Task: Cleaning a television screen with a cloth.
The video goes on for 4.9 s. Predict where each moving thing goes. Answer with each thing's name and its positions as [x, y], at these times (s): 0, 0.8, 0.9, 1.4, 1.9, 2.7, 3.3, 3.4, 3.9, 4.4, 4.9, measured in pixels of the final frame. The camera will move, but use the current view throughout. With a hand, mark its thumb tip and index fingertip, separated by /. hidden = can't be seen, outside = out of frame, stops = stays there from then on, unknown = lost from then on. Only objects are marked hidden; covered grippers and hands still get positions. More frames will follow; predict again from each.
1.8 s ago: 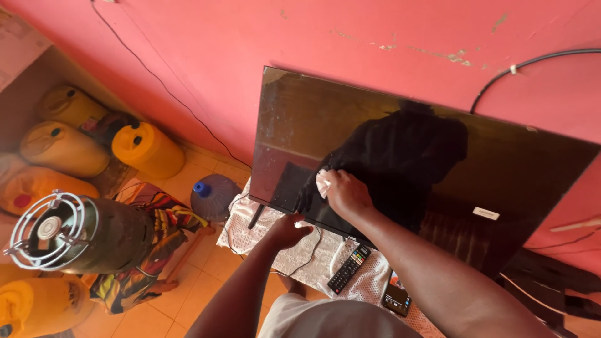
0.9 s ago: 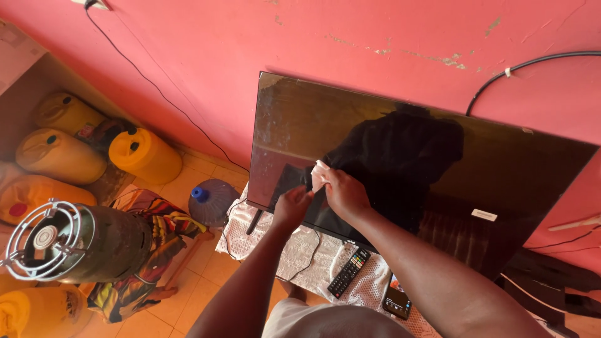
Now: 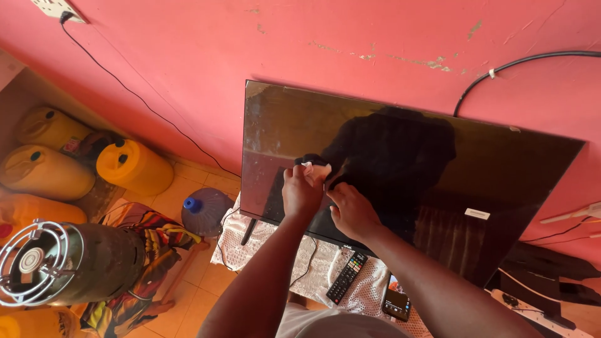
small pale pink cloth: [316, 173] [413, 286] [363, 188] [321, 176] [295, 162] [315, 175] [301, 172] [316, 173] [296, 172] [289, 173] [333, 184]
left hand: [317, 172]/[305, 168] [378, 281]/[389, 262] [334, 183]/[340, 170] [317, 176]/[314, 174] [294, 156]/[293, 162] [318, 171]/[317, 177] [295, 168]/[298, 174] [311, 168]/[314, 174] [293, 165]/[287, 171] [286, 166]/[281, 173] [337, 179]/[331, 177]
right hand: [333, 209]/[327, 192] [331, 207]/[329, 198] [332, 208]/[330, 198] [335, 210]/[332, 199] [335, 208]/[332, 198] [344, 226]/[346, 221] [349, 238]/[354, 237] [350, 239]/[354, 237] [363, 245]/[355, 238] stops

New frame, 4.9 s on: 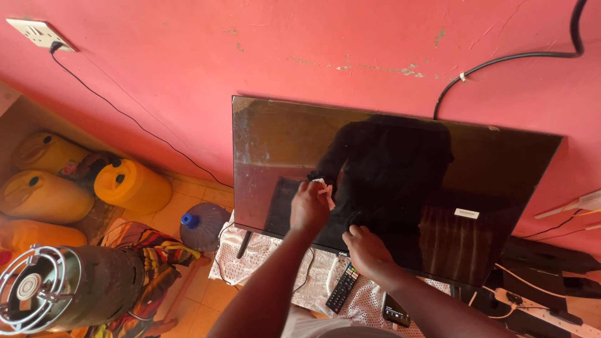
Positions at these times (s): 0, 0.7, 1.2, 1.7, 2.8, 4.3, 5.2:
small pale pink cloth: [324, 192] [310, 195] [309, 191] [306, 158] [322, 187] [340, 201] [350, 170]
left hand: [327, 186]/[321, 184] [308, 195]/[311, 191] [304, 192]/[308, 186] [306, 158]/[308, 157] [321, 193]/[324, 192] [332, 199]/[339, 193] [299, 215]/[279, 206]
right hand: [358, 249]/[351, 244] [354, 249]/[350, 244] [353, 247]/[349, 244] [354, 246]/[351, 244] [352, 245]/[348, 241] [342, 234]/[351, 224] [356, 179]/[354, 173]

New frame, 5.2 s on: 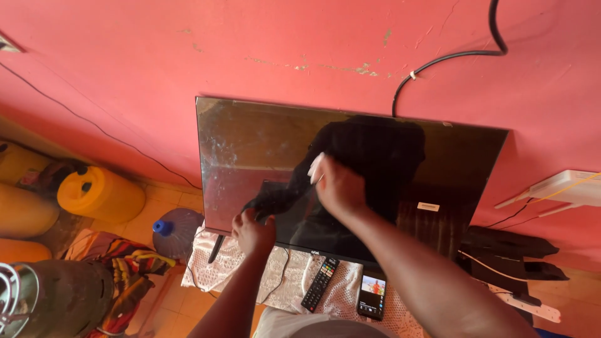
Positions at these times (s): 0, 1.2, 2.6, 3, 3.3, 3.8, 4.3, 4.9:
small pale pink cloth: [316, 168] [309, 177] [324, 151] [306, 194] [327, 155] [342, 160] [333, 188] [328, 188]
left hand: [272, 217]/[252, 209] [283, 235]/[252, 215] [270, 230]/[253, 214] [271, 230]/[252, 215] [267, 229]/[253, 215] [280, 228]/[260, 211] stops
right hand: [323, 177]/[320, 171] [317, 177]/[309, 169] [331, 155]/[328, 147] [310, 195]/[304, 189] [335, 158]/[333, 153] [343, 153]/[349, 158] [333, 193]/[330, 189] [335, 188]/[332, 187]

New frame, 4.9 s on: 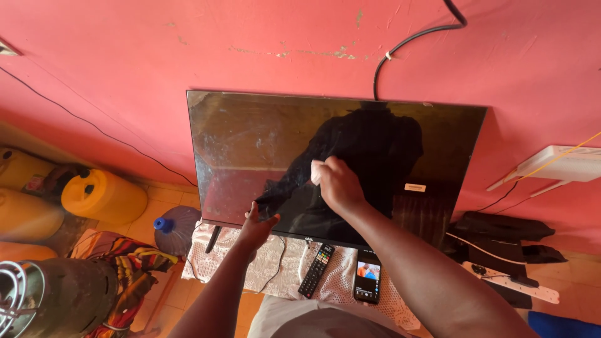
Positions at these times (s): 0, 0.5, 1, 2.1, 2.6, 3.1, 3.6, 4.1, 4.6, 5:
small pale pink cloth: [317, 172] [313, 167] [289, 194] [334, 147] [317, 200] [317, 210] stops
right hand: [324, 171]/[322, 170] [313, 170]/[309, 169] [295, 192]/[296, 195] [341, 153]/[338, 151] [325, 201]/[319, 181] [325, 214]/[316, 191] stops

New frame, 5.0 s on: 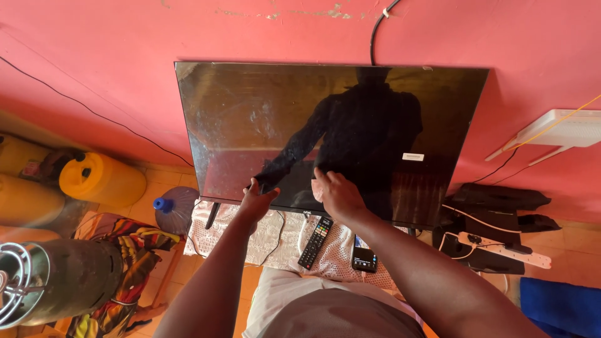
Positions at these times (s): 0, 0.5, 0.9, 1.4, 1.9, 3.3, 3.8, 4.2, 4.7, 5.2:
small pale pink cloth: [316, 190] [316, 188] [319, 187] [318, 187] [318, 187] [320, 185] [328, 153] [313, 167] [322, 176] [355, 146]
left hand: [278, 190]/[253, 176] [279, 191]/[253, 177] [279, 190]/[252, 176] [279, 191]/[253, 175] [280, 190]/[253, 176] [280, 190]/[254, 175] [281, 188]/[253, 175] [282, 187]/[251, 176] [290, 186]/[254, 177] [302, 190]/[265, 176]
right hand: [327, 194]/[317, 171] [325, 195]/[315, 170] [330, 189]/[320, 164] [330, 189]/[320, 167] [329, 190]/[319, 167] [326, 185]/[316, 172] [335, 160]/[332, 152] [312, 165]/[314, 172] [324, 179]/[324, 179] [362, 152]/[359, 147]

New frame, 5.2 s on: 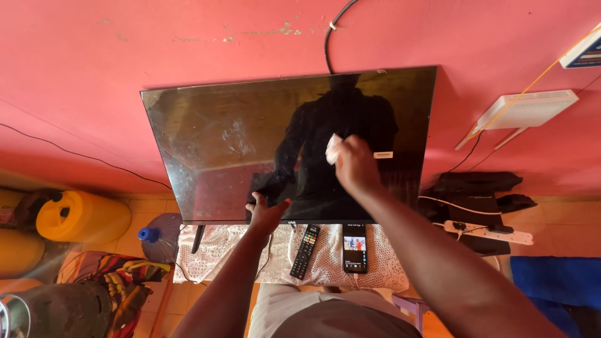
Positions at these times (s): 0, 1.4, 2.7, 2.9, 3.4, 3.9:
small pale pink cloth: [333, 149] [334, 187] [337, 186] [336, 184] [332, 194] hidden
left hand: [289, 200]/[252, 191] [281, 198]/[262, 187] [287, 200]/[272, 191] stops
right hand: [342, 154]/[338, 150] [345, 192]/[333, 167] [344, 190]/[333, 174] [345, 188]/[334, 169] [333, 191]/[327, 184] [327, 231]/[297, 216]

